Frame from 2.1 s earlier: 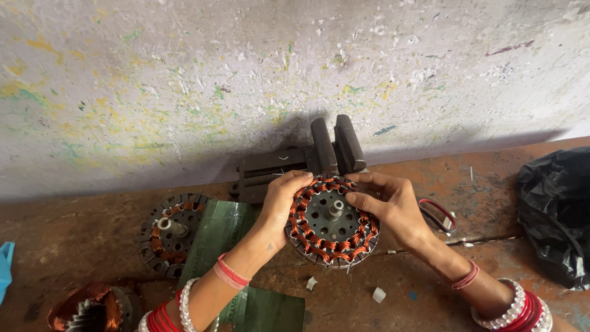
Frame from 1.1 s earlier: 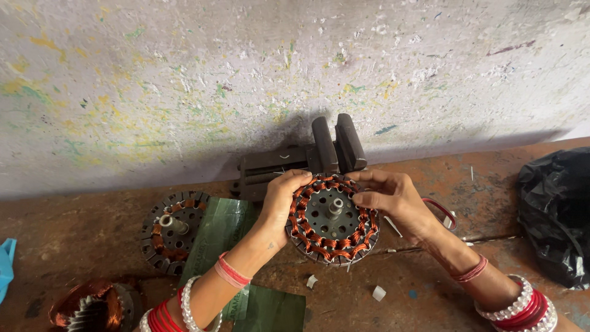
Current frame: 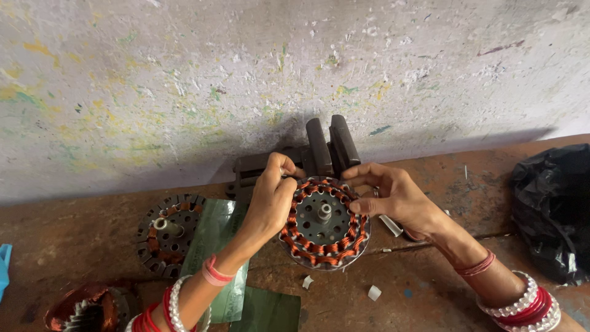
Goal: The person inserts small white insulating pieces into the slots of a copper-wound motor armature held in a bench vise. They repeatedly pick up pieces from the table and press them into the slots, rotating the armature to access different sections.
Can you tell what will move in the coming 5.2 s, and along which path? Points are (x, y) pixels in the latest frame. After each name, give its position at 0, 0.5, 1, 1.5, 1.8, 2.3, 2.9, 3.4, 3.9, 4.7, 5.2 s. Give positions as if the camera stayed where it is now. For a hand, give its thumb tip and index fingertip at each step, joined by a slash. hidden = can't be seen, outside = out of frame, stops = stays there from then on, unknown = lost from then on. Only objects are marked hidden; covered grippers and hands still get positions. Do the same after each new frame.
left hand: (287, 180)/(290, 172) (316, 192)/(316, 185) (331, 195)/(334, 194) (327, 191)/(334, 190) (315, 185)/(324, 188) (314, 189)/(319, 192) (321, 185)/(331, 192) (318, 184)/(327, 191) (318, 184)/(327, 189) (315, 186)/(323, 188) (305, 181)/(315, 187)
right hand: (355, 208)/(346, 177) (354, 196)/(347, 182) (352, 203)/(346, 186) (350, 196)/(343, 181) (355, 207)/(344, 186) (355, 192)/(349, 184) (351, 200)/(347, 187) (358, 185)/(345, 183) (348, 199)/(345, 189) (349, 203)/(344, 188) (352, 201)/(349, 183)

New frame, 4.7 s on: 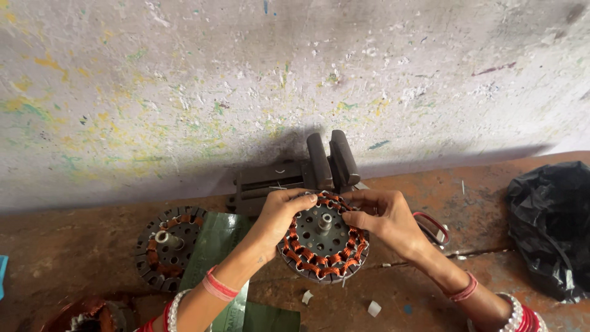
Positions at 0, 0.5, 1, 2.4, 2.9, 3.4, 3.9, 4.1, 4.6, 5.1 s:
left hand: (314, 200)/(322, 202) (304, 195)/(314, 200) (308, 204)/(315, 187) (323, 211)/(319, 204) (315, 205)/(312, 197) (313, 207)/(318, 199) (309, 209)/(328, 199) (309, 209)/(327, 200) (308, 211)/(323, 200) (323, 210)/(323, 202)
right hand: (348, 217)/(343, 202) (351, 216)/(348, 197) (346, 215)/(343, 209) (338, 209)/(333, 205) (352, 204)/(343, 192) (347, 211)/(341, 199) (349, 208)/(340, 198) (348, 207)/(338, 202) (348, 207)/(336, 203) (339, 213)/(339, 201)

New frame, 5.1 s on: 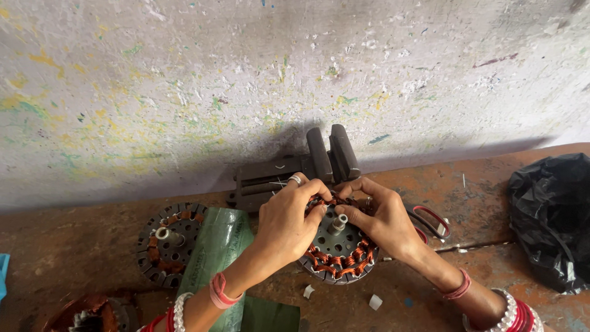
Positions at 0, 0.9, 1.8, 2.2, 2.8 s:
left hand: (324, 207)/(325, 198) (323, 206)/(323, 198) (315, 209)/(312, 183) (313, 206)/(319, 198) (310, 205)/(317, 197)

